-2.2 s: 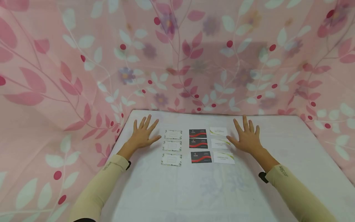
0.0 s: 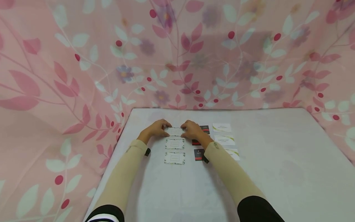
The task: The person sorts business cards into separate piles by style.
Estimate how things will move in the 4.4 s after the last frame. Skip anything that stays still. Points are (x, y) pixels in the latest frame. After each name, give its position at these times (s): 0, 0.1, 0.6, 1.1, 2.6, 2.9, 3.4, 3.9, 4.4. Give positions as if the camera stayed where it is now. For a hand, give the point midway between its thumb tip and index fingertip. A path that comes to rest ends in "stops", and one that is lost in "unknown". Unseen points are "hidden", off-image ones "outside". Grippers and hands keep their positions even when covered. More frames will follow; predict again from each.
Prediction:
left hand: (169, 131) (169, 131) (169, 130) (169, 130) (167, 132) (168, 134) (170, 140) (170, 143) (171, 143)
right hand: (179, 132) (179, 132) (180, 131) (180, 130) (180, 128) (179, 133) (178, 139) (177, 144) (178, 144)

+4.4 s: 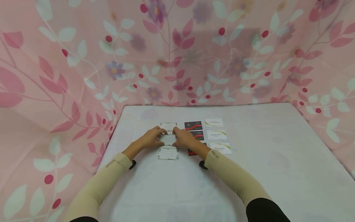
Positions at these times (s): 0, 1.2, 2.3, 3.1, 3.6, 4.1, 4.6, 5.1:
white floral-bordered business card: (169, 139) (170, 133) (169, 125) stops
left hand: (164, 140) (163, 134) (163, 125) stops
right hand: (171, 141) (172, 134) (171, 126) stops

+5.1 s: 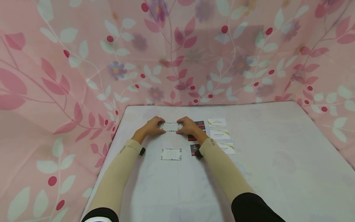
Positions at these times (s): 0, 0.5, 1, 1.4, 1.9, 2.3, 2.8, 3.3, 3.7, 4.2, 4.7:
white floral-bordered business card: (171, 154) (171, 154) (171, 154) (171, 154) (171, 154) (171, 155) (171, 152) (172, 144) (171, 137) (171, 130) (171, 125)
left hand: (164, 127) (164, 126) (165, 123) (165, 133) (165, 152) (165, 155) (166, 153) (167, 144) (166, 138) (166, 131) (166, 125)
right hand: (175, 128) (175, 125) (173, 125) (174, 133) (174, 149) (175, 157) (175, 150) (177, 141) (173, 138) (173, 131) (173, 126)

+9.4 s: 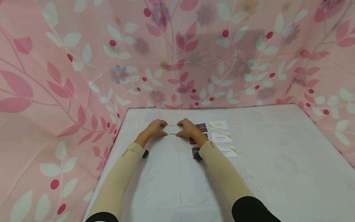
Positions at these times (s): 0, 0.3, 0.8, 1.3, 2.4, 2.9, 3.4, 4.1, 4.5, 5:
left hand: (166, 130) (165, 130) (166, 128) (185, 123) (192, 130) stops
right hand: (175, 130) (175, 129) (182, 126) (200, 123) (200, 128) stops

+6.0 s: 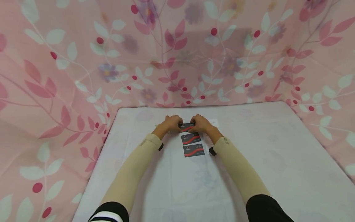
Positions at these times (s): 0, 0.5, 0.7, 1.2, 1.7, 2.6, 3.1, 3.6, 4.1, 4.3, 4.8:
black business card with red wave: (191, 139) (191, 139) (191, 139) (191, 138) (191, 138) (190, 138) (189, 135) (189, 133) (189, 132) (189, 130) (189, 125)
left hand: (181, 129) (185, 124) (184, 128) (186, 133) (184, 141) (184, 139) (184, 137) (183, 134) (183, 133) (183, 131) (183, 126)
right hand: (189, 127) (189, 125) (190, 127) (193, 135) (194, 138) (194, 135) (194, 133) (192, 133) (192, 134) (192, 132) (192, 126)

